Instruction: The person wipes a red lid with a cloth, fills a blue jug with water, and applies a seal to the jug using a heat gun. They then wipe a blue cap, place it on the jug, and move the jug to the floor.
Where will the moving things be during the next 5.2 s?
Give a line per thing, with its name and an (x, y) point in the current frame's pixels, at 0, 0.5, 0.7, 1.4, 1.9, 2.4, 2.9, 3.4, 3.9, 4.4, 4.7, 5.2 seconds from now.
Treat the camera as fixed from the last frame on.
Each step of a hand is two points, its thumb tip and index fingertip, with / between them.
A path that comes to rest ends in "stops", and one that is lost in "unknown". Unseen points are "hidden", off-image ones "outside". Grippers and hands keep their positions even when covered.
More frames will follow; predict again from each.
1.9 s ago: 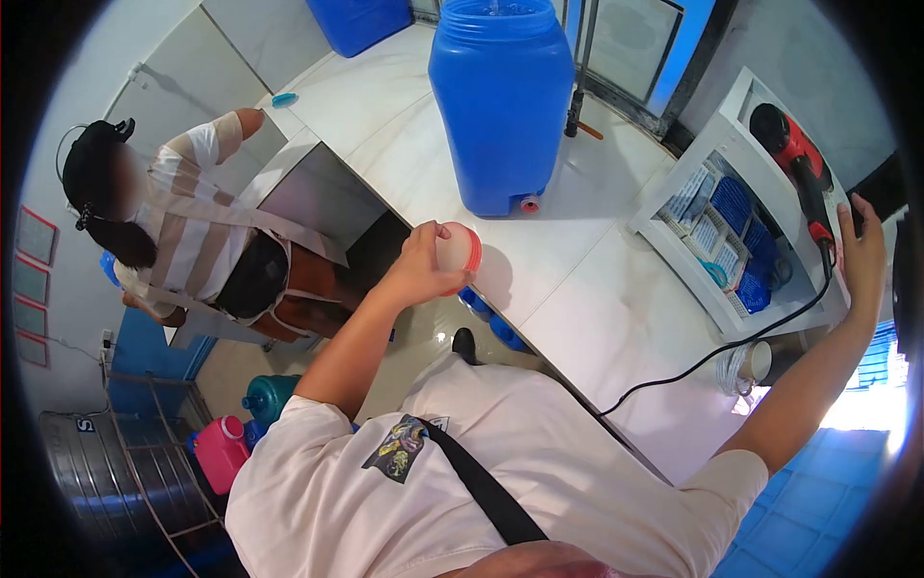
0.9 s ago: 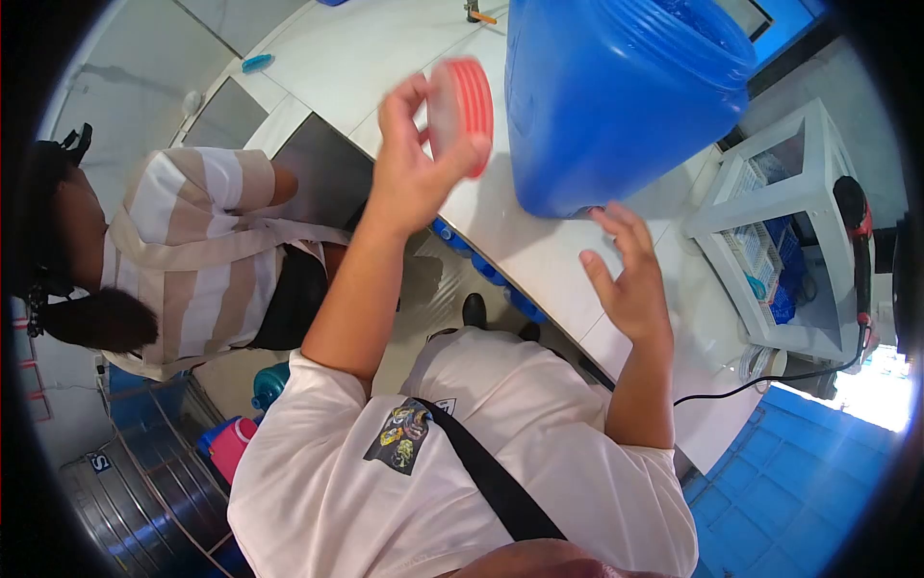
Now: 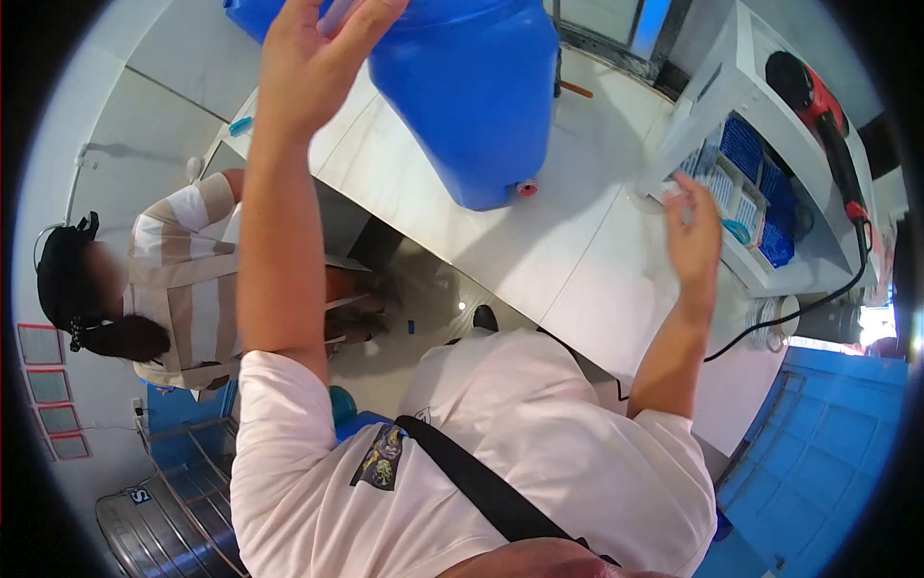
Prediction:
printed plastic shrink seal: hidden hidden hidden hidden (730, 160) (705, 186) (608, 206) (522, 218) (527, 225) (465, 14) outside outside
left hand: outside outside (486, 12)/outside outside outside (448, 20)/outside (611, 97)/(609, 21) (527, 220)/(511, 134) (412, 262)/(408, 199) unknown
right hand: (668, 196)/(678, 179) (687, 157)/(694, 153) (688, 155)/(698, 154) (768, 142)/(773, 149) (757, 156)/(755, 150) (720, 169)/(719, 164) (656, 164)/(647, 150) (533, 168)/(541, 175) (590, 224)/(623, 198) unknown

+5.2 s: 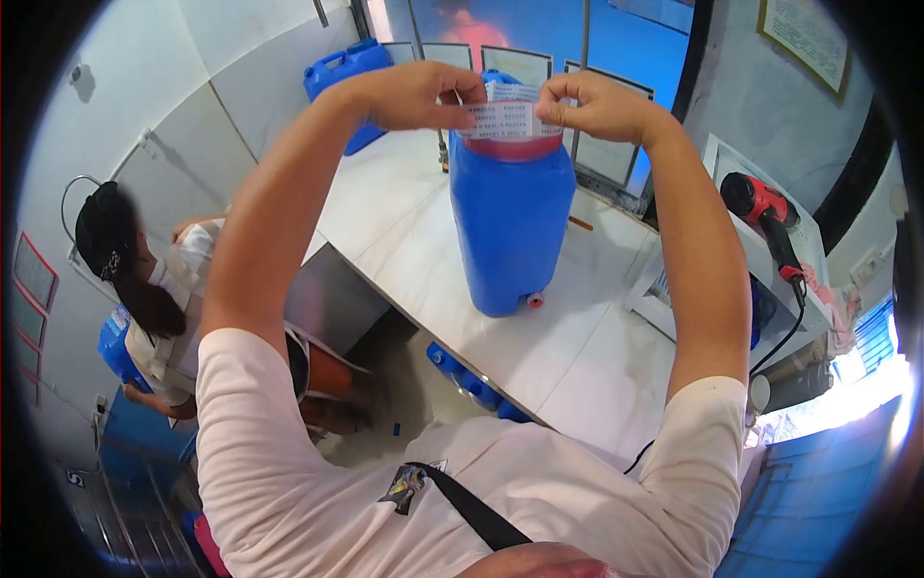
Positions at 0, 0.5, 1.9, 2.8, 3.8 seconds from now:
printed plastic shrink seal: (508, 116) (507, 114) (509, 119) (509, 125) (519, 155)
left hand: (468, 123)/(477, 106) (463, 135)/(471, 122) (461, 117)/(461, 105) (481, 101)/(489, 92) (549, 161)/(575, 99)
right hand: (533, 114)/(550, 120) (546, 145)/(551, 137) (556, 115)/(567, 117) (512, 103)/(517, 79) (709, 122)/(720, 107)

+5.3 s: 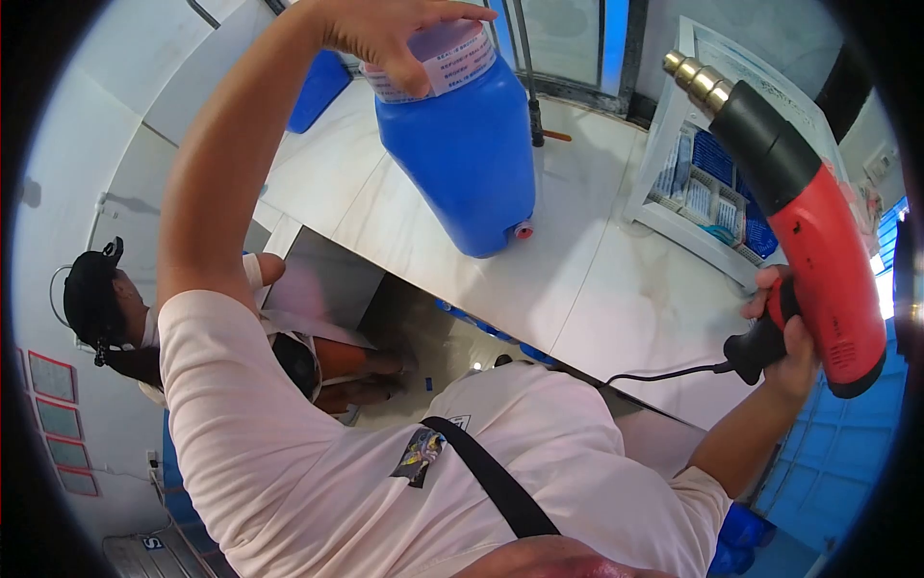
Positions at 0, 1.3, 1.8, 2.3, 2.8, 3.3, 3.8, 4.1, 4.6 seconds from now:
red and black heat gun: (808, 231) (709, 220) (686, 213) (695, 166) (691, 148) (712, 159) (699, 179) (721, 176) (737, 191)
left hand: (419, 103)/(482, 4) (418, 94)/(487, 18) (407, 82)/(492, 18) (413, 83)/(490, 17) (422, 80)/(482, 4) (443, 56)/outside (420, 87)/outside (416, 103)/outside (411, 83)/(368, 9)
right hand: (798, 323)/(789, 254) (689, 298)/(683, 249) (683, 287)/(668, 238) (678, 238)/(664, 207) (694, 226)/(672, 186) (709, 241)/(686, 197) (704, 263)/(674, 220) (718, 258)/(694, 208) (729, 265)/(708, 218)

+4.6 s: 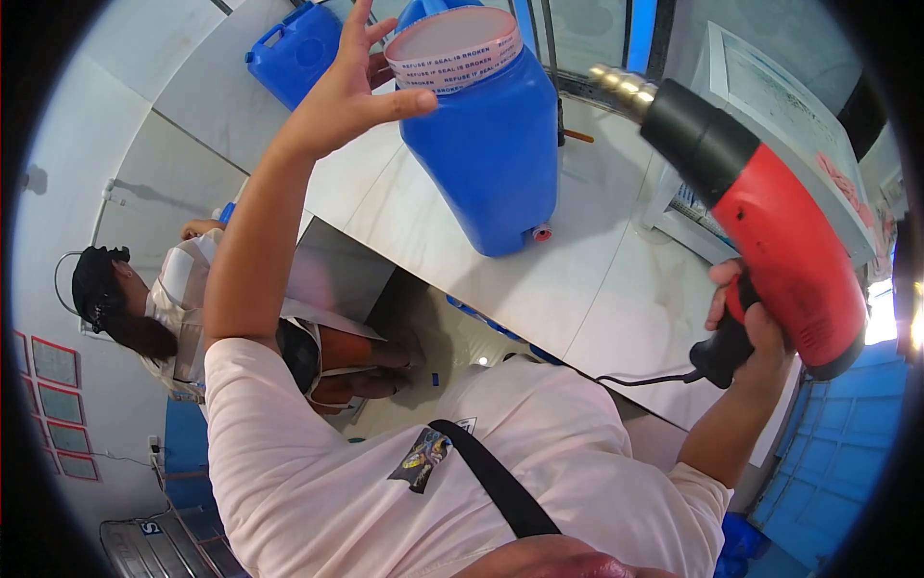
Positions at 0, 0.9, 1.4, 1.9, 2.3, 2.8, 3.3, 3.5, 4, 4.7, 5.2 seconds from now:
red and black heat gun: (770, 224) (783, 202) (708, 208) (728, 185) (710, 194) (721, 194) (707, 192) (674, 229) (697, 218) (689, 232) (648, 258)
left hand: (437, 84)/outside (467, 63)/outside outside (486, 11)/(485, 8) outside (450, 0)/(449, 3) (453, 7)/outside (448, 9)/outside (431, 1)/outside outside (412, 7)/outside
right hand: (758, 309)/(739, 251) (765, 284)/(741, 244) (689, 305)/(671, 268) (696, 295)/(693, 243) (678, 291)/(673, 257) (702, 284)/(697, 237) (682, 289)/(670, 251) (662, 310)/(651, 270) (673, 302)/(660, 270) (668, 324)/(662, 269) (632, 364)/(641, 297)

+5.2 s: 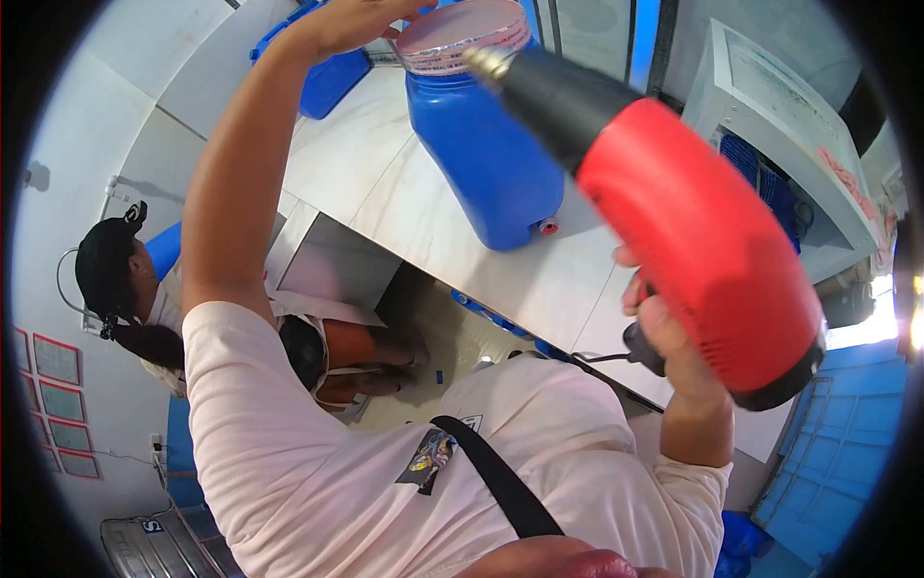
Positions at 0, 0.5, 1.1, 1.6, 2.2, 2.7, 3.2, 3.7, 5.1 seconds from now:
red and black heat gun: (667, 210) (696, 226) (711, 183) (840, 243) (807, 72) (784, 88) stops
left hand: outside outside outside (440, 45)/outside (463, 24)/outside (424, 42)/outside (485, 64)/outside (531, 31)/outside (456, 6)/outside
right hand: (668, 299)/(666, 241) (697, 308)/(688, 245) (706, 259)/(689, 218) (833, 309)/(818, 262) (805, 100)/(812, 106) (698, 67)/(695, 26) (604, 261)/(607, 247) (611, 272)/(613, 257) (539, 227)/(558, 206)

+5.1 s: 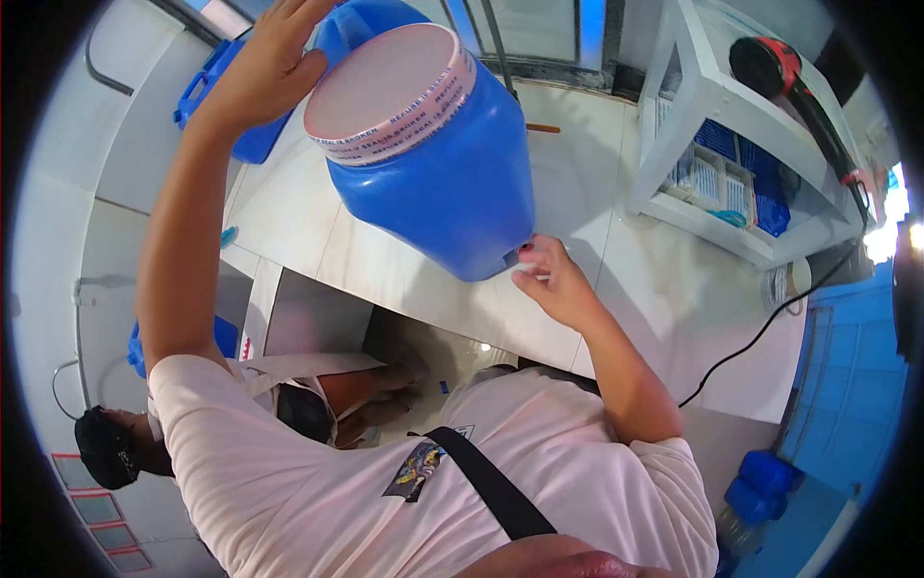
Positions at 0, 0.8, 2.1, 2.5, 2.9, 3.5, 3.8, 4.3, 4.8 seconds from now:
red-rimmed screw lid: (388, 90) (393, 308) (642, 461) (716, 477) (761, 506) (761, 506) (761, 506) hidden hidden
blue water jug with spigot: (433, 169) (479, 299) (596, 437) (679, 453) (731, 472) stops
printed plastic shrink seal: (401, 133) (422, 325) (640, 466) (715, 484) (759, 511) hidden hidden hidden hidden
left hand: (353, 46)/outside (370, 112)/(336, 135) (601, 457)/(600, 439) (692, 479)/(691, 469) (727, 498)/(732, 492) (722, 443)/(722, 439) (760, 492)/(761, 491) (678, 572)/(676, 572) outside
right hand: (513, 277)/(531, 240) (552, 380)/(536, 335) outside (548, 576)/(542, 576) (603, 551)/(598, 550) (624, 562)/(615, 563) (618, 562)/(607, 560) (602, 520)/(593, 512) outside

